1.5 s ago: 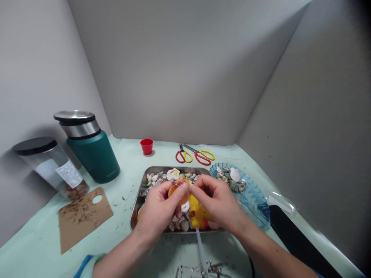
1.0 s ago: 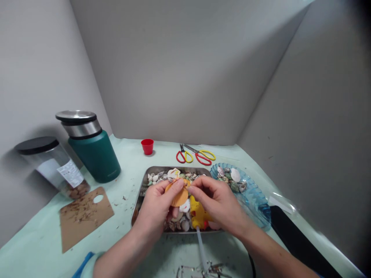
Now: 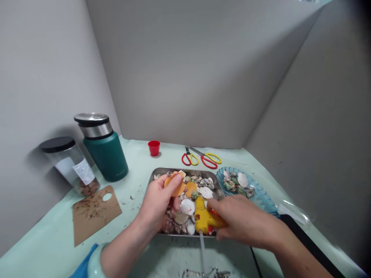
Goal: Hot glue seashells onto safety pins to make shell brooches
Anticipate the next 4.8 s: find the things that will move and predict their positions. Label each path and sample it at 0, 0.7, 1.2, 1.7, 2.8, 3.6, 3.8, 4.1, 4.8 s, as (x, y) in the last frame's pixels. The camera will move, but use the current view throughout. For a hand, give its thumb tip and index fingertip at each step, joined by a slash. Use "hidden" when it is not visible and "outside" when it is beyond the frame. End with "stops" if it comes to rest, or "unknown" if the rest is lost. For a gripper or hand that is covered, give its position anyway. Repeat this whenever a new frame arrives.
orange scallop shell with safety pin: (175, 185) (168, 180) (169, 181) (169, 181) (169, 180) (170, 180) (169, 180) (170, 180) (175, 186)
yellow hot glue gun: (204, 216) (230, 167) (213, 186) (211, 189) (212, 190) (207, 201) (213, 194) (215, 189) (231, 182)
left hand: (182, 174)/(181, 186) (177, 172)/(172, 188) (179, 175)/(175, 190) (180, 175)/(177, 191) (180, 176)/(176, 191) (176, 178)/(173, 192) (180, 177)/(174, 192) (180, 176)/(175, 190) (186, 182)/(179, 195)
right hand: (219, 237)/(215, 217) (225, 187)/(212, 180) (206, 205)/(200, 200) (204, 208)/(199, 200) (206, 209)/(198, 198) (205, 215)/(204, 212) (205, 211)/(208, 208) (208, 208)/(201, 199) (232, 205)/(216, 199)

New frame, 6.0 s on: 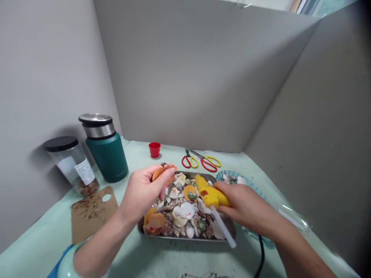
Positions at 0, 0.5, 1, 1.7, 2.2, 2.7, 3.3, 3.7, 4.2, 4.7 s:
orange scallop shell with safety pin: (163, 173) (179, 186) (187, 192) (190, 195) (188, 200) (188, 195) (188, 194) (186, 193) (184, 193) (196, 187)
yellow hot glue gun: (210, 194) (196, 210) (200, 213) stops
left hand: (176, 172)/(167, 190) (189, 183)/(187, 196) (199, 192)/(201, 192) (196, 189)/(200, 188) (194, 186)/(198, 196) (198, 191)/(200, 194) (197, 191)/(201, 189) (194, 187)/(196, 193) (196, 192)/(194, 185) (195, 191)/(194, 186)
right hand: (217, 204)/(216, 198) (205, 217)/(200, 199) (202, 194)/(205, 205) (201, 196)/(203, 206) (200, 198)/(202, 205) (200, 195)/(203, 205) (201, 196)/(202, 206) (198, 199)/(200, 205) (196, 200)/(199, 209) (209, 194)/(206, 196)

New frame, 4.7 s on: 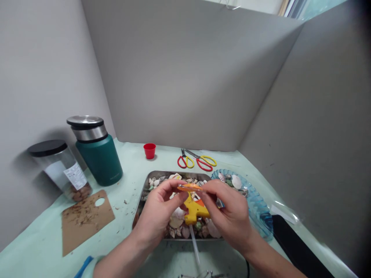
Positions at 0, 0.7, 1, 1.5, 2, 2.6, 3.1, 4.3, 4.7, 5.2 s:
left hand: (189, 192)/(188, 186) (186, 190)/(187, 196) (187, 193)/(188, 200) (192, 198)/(194, 204) (191, 195)/(191, 196) (186, 187)/(186, 193) (184, 187)/(179, 185) (172, 182)/(174, 185) (173, 180)/(175, 180) (180, 180)/(179, 186)
right hand: (202, 194)/(199, 196) (197, 188)/(199, 197) (191, 200)/(190, 193) (188, 209)/(186, 189) (190, 195)/(197, 185) (195, 189)/(197, 191) (195, 188)/(197, 192) (192, 198)/(196, 202) (192, 196)/(196, 200) (205, 193)/(197, 187)

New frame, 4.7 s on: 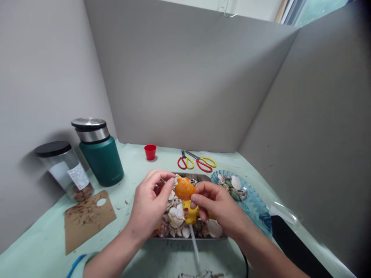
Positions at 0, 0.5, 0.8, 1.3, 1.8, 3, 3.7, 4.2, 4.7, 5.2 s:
orange scallop shell with safety pin: (185, 188) (188, 183) (189, 182) (187, 183) (227, 174) (222, 181) stops
white shell with pink spots: hidden hidden hidden hidden hidden hidden hidden (160, 185) (170, 183) (184, 194)
left hand: (173, 180)/(175, 179) (180, 179)/(179, 186) (179, 180)/(177, 185) (178, 179)/(179, 185) (182, 182)/(181, 189) (167, 171)/(167, 182) (161, 188)/(158, 191) (157, 180)/(157, 182) (171, 184)/(171, 183) (172, 191)/(179, 195)
right hand: (192, 195)/(195, 199) (204, 192)/(196, 187) (204, 192)/(195, 188) (203, 191)/(193, 186) (235, 177)/(235, 179) (224, 176)/(221, 178) (210, 195)/(205, 196) (209, 193)/(205, 195) (202, 196)/(199, 199) (196, 201)/(192, 199)

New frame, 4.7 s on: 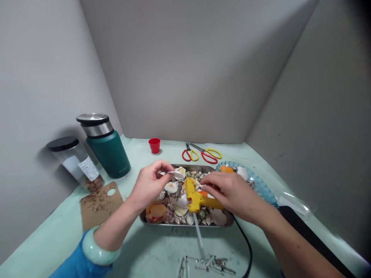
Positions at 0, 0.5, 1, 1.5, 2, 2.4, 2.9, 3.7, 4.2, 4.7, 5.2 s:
white shell with pink spots: (172, 173) (185, 183) (186, 187) (191, 184) (189, 187) (194, 188) (191, 193) (190, 179) (190, 178) (191, 179) (180, 174)
left hand: (174, 174)/(173, 173) (174, 180)/(180, 184) (176, 184)/(183, 189) (187, 179)/(186, 180) (190, 180)/(187, 184) (191, 181)/(195, 178) (193, 182)/(184, 185) (188, 180)/(188, 179) (186, 178)/(186, 180) (189, 179)/(191, 178) (184, 173)/(187, 176)
right hand: (205, 186)/(202, 188) (198, 190)/(194, 188) (199, 193)/(192, 186) (197, 183)/(200, 190) (197, 181)/(198, 195) (196, 183)/(198, 194) (194, 186)/(188, 205) (197, 180)/(200, 185) (195, 180)/(200, 185) (190, 185)/(193, 189) (190, 190)/(189, 193)

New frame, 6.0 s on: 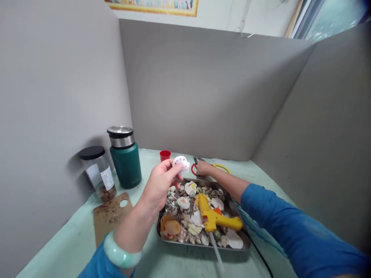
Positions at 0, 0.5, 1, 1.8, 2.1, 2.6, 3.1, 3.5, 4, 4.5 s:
white shell with pink spots: (181, 164) (185, 170) (195, 173) (200, 174) (201, 176) (198, 177) (197, 178) (197, 176) (196, 175) (191, 174)
small red and yellow scissors: (197, 165) (198, 167) (265, 163) (220, 185) (219, 186) (217, 189) (217, 190) (224, 189) (230, 183) (229, 183)
left hand: (185, 163)/(184, 166) (188, 167)/(189, 168) (200, 174)/(199, 175) (208, 178)/(206, 179) (207, 180)/(203, 185) (204, 177)/(200, 184) (203, 177)/(199, 185) (203, 177)/(199, 183) (200, 176)/(199, 180) (196, 173)/(195, 172)
right hand: (195, 172)/(197, 169) (198, 164)/(199, 161) (245, 170)/(242, 158) (227, 192)/(220, 169) (226, 191)/(217, 170) (226, 195)/(213, 175) (223, 200)/(211, 179) (228, 198)/(215, 176) (230, 190)/(222, 170) (231, 192)/(223, 171)

